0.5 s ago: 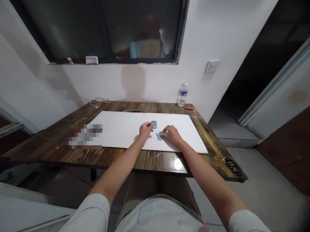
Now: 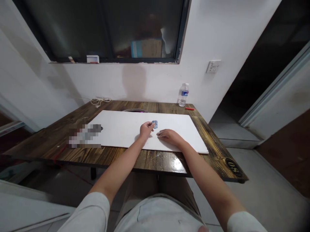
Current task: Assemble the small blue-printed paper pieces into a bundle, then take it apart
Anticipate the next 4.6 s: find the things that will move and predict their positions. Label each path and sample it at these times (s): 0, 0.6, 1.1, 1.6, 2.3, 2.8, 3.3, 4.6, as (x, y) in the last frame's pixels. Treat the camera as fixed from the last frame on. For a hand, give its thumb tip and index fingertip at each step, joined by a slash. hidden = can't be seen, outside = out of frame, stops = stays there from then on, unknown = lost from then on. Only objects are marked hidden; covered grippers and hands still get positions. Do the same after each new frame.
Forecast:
stack of blue-printed paper pieces: (155, 124) (156, 125) (161, 129) (155, 125) (161, 128) (156, 125) (161, 129) (161, 129)
bunch of blue-printed paper pieces: (159, 135) (170, 133) (181, 130) stops
left hand: (155, 123)/(154, 126) (157, 124)/(155, 127) (162, 129)/(160, 130) (157, 124)/(155, 126) (163, 129)/(160, 131) (158, 124)/(156, 127) (163, 130)/(160, 131) (163, 129)/(160, 131)
right hand: (160, 138)/(156, 139) (168, 129)/(167, 129) (162, 129)/(164, 131) (161, 131)/(162, 134) (162, 129)/(164, 131) (159, 134)/(163, 136) (161, 130)/(165, 131) (161, 129)/(164, 131)

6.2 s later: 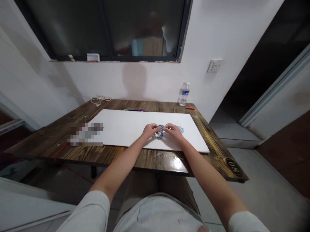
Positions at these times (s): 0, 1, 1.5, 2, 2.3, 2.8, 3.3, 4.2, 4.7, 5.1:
stack of blue-printed paper pieces: (160, 128) (155, 124) (155, 124) (159, 128) (159, 126) (155, 124) (155, 124) (162, 128) (156, 124) (160, 127)
bunch of blue-printed paper pieces: (160, 135) (160, 136) (164, 133) (168, 131) (170, 129) (175, 127) (175, 127) (175, 127) (175, 127) hidden
bunch of blue-printed paper pieces: hidden hidden hidden hidden (164, 127) (160, 135) stops
left hand: (163, 127)/(160, 129) (156, 122)/(154, 125) (156, 122)/(154, 125) (162, 127)/(159, 129) (161, 125)/(159, 128) (157, 122)/(155, 124) (157, 122)/(155, 124) (163, 129)/(161, 131) (158, 123)/(156, 125) (162, 127)/(160, 129)

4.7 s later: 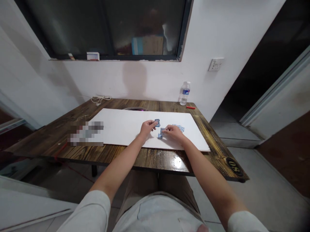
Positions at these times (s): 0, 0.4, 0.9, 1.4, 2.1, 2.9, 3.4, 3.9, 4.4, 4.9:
stack of blue-printed paper pieces: (157, 123) (161, 126) (162, 126) (162, 126) (161, 126) (163, 127) (162, 126) (161, 125) (155, 122) (155, 122)
left hand: (159, 122)/(157, 124) (163, 126)/(160, 128) (164, 127)/(161, 129) (163, 127)/(161, 129) (163, 126)/(159, 128) (164, 128)/(161, 130) (164, 128)/(161, 130) (162, 125)/(159, 128) (157, 121)/(155, 123) (156, 121)/(154, 123)
right hand: (161, 131)/(165, 133) (162, 129)/(167, 129) (163, 128)/(166, 130) (164, 127)/(166, 129) (165, 126)/(166, 129) (161, 129)/(166, 130) (163, 129)/(166, 130) (164, 127)/(167, 130) (161, 136)/(165, 135) (160, 136)/(156, 137)

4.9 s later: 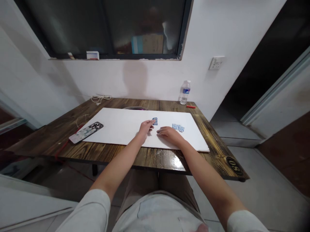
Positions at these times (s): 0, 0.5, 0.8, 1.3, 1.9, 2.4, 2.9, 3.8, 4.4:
stack of blue-printed paper pieces: (155, 121) (155, 122) (157, 124) (161, 126) (156, 122) (162, 127) (161, 125) (157, 123) (162, 126)
bunch of blue-printed paper pieces: (159, 132) (167, 124) stops
left hand: (156, 121)/(154, 123) (156, 121)/(154, 123) (159, 123)/(156, 125) (163, 126)/(160, 128) (157, 121)/(155, 123) (163, 127)/(160, 128) (162, 126)/(160, 127) (159, 122)/(156, 124) (163, 126)/(160, 128)
right hand: (160, 135)/(156, 137) (168, 127)/(164, 129) (162, 126)/(163, 126) (162, 127)/(165, 129) (159, 134)/(163, 137) (162, 128)/(166, 129) (163, 127)/(165, 129) (162, 130)/(164, 132) (161, 129)/(165, 129)

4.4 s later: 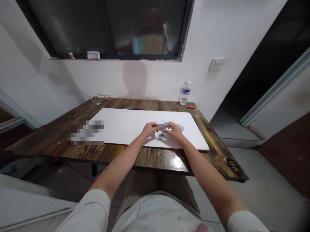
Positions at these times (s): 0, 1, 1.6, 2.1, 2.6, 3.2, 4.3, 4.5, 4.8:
right hand: (162, 129)/(165, 129) (161, 131)/(165, 133) (162, 129)/(166, 129) (163, 128)/(166, 129) (164, 129)/(166, 130) (162, 133)/(165, 136) (163, 128)/(167, 131) stops

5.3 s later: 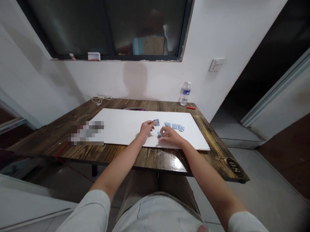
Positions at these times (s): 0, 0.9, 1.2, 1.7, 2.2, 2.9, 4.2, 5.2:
stack of blue-printed paper pieces: (156, 122) (163, 131) (163, 133) (160, 133) (160, 134) hidden hidden hidden
bunch of blue-printed paper pieces: (160, 135) (163, 125) (163, 125) (163, 125) (163, 125) (163, 125) (162, 132) hidden
left hand: (158, 122)/(155, 123) (165, 131)/(162, 131) (164, 134)/(161, 134) (157, 129)/(159, 129) (161, 131)/(162, 131) (154, 131)/(158, 131) (162, 137)/(164, 133) (162, 136)/(163, 136)
right hand: (158, 140)/(161, 141) (170, 121)/(169, 129) (171, 120)/(170, 128) (179, 117)/(176, 124) (190, 116)/(187, 121) (182, 118)/(180, 124) (166, 128)/(164, 127) (168, 130)/(164, 130)

